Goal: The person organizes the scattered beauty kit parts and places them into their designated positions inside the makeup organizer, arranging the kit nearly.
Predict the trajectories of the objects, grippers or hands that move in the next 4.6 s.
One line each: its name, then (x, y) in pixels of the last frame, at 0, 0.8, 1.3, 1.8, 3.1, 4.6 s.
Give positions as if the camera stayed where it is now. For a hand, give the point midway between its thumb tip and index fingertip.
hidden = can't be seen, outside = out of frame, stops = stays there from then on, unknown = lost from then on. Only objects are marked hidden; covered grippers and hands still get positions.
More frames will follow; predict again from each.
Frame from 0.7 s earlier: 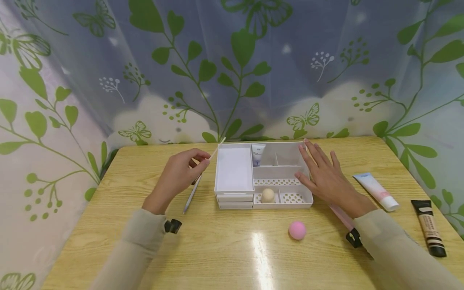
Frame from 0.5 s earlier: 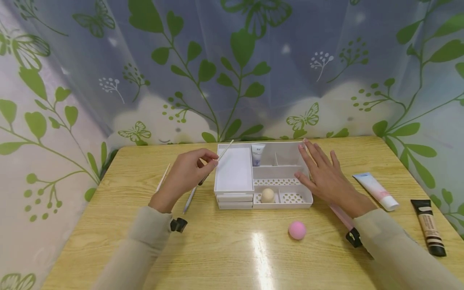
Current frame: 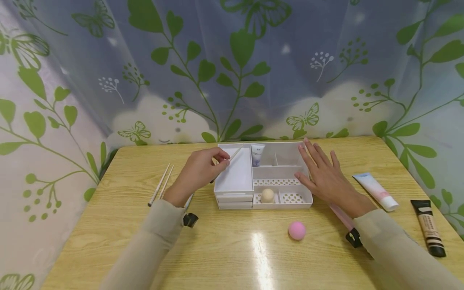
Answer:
left hand: (230, 161) (234, 161) (235, 161) (230, 159) (196, 170) (166, 181)

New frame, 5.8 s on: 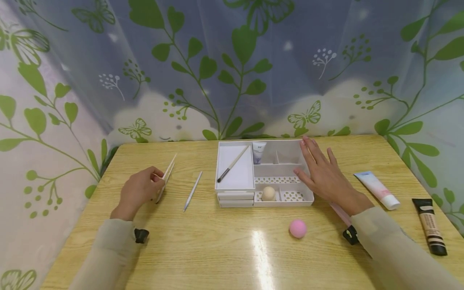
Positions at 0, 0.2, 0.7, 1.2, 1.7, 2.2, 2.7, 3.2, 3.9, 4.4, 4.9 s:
slim white makeup brush: (165, 175) (168, 173) (181, 165) (191, 165) (199, 164) (205, 166) (215, 164) (224, 161) (234, 162) stops
left hand: (167, 177) (170, 174) (183, 168) (192, 166) (199, 165) (205, 167) (215, 164) (225, 161) (233, 163) (234, 163) (236, 167)

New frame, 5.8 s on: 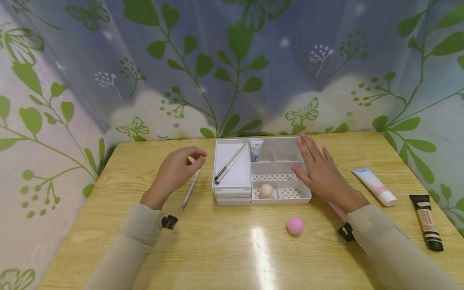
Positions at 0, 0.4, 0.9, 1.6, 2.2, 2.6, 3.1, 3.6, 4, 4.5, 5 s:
slim white makeup brush: (165, 180) (165, 180) (165, 180) (164, 178) (167, 180) (171, 182) (173, 180) (187, 165) (207, 160) (225, 162) (234, 160)
left hand: (208, 158) (190, 163) (178, 169) (170, 179) (170, 179) (177, 178) (178, 176) (192, 162) (210, 158) (227, 161) (236, 161)

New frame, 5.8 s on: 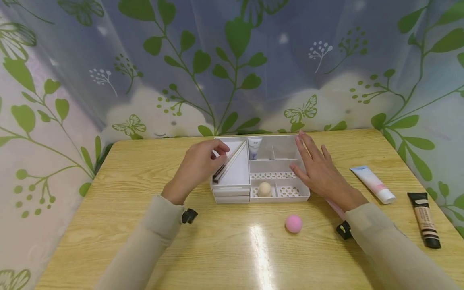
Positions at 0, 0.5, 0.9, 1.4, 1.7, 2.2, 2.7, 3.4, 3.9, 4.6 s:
silver-white cosmetic pencil: (187, 189) (187, 189) (187, 189) (187, 189) (187, 189) (187, 188) (186, 188) (187, 178) (194, 168) (206, 160)
left hand: (228, 154) (210, 157) (203, 161) (197, 170) (195, 175) (194, 180) (193, 181) (196, 171) (202, 161) (214, 154)

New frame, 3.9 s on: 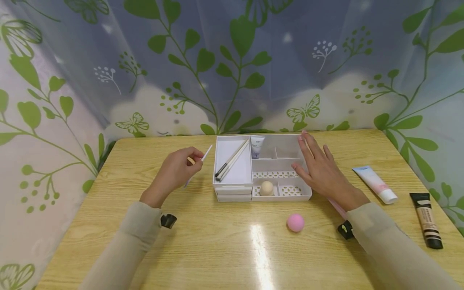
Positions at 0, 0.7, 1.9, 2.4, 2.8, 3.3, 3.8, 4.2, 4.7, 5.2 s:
silver-white cosmetic pencil: (198, 166) (209, 158) (223, 153) (225, 154) (234, 154) (236, 155) (231, 158) stops
left hand: (204, 160) (217, 153) (228, 147) (226, 149) (237, 153) (240, 154) (235, 147) (231, 146) stops

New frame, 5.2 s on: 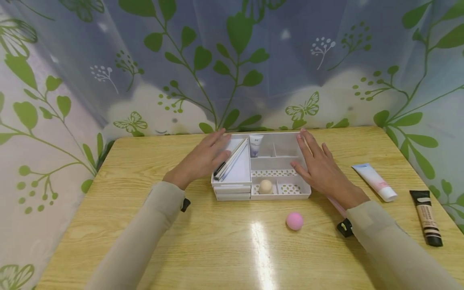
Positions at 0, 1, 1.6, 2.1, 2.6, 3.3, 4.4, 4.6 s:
pink makeup sponge: (294, 221) (294, 221) (294, 221) (294, 221) (294, 221) (295, 221) (291, 192) (290, 187)
right hand: (292, 149) (290, 150) (291, 167) (290, 185) (289, 198) (288, 217) (285, 191) (284, 186)

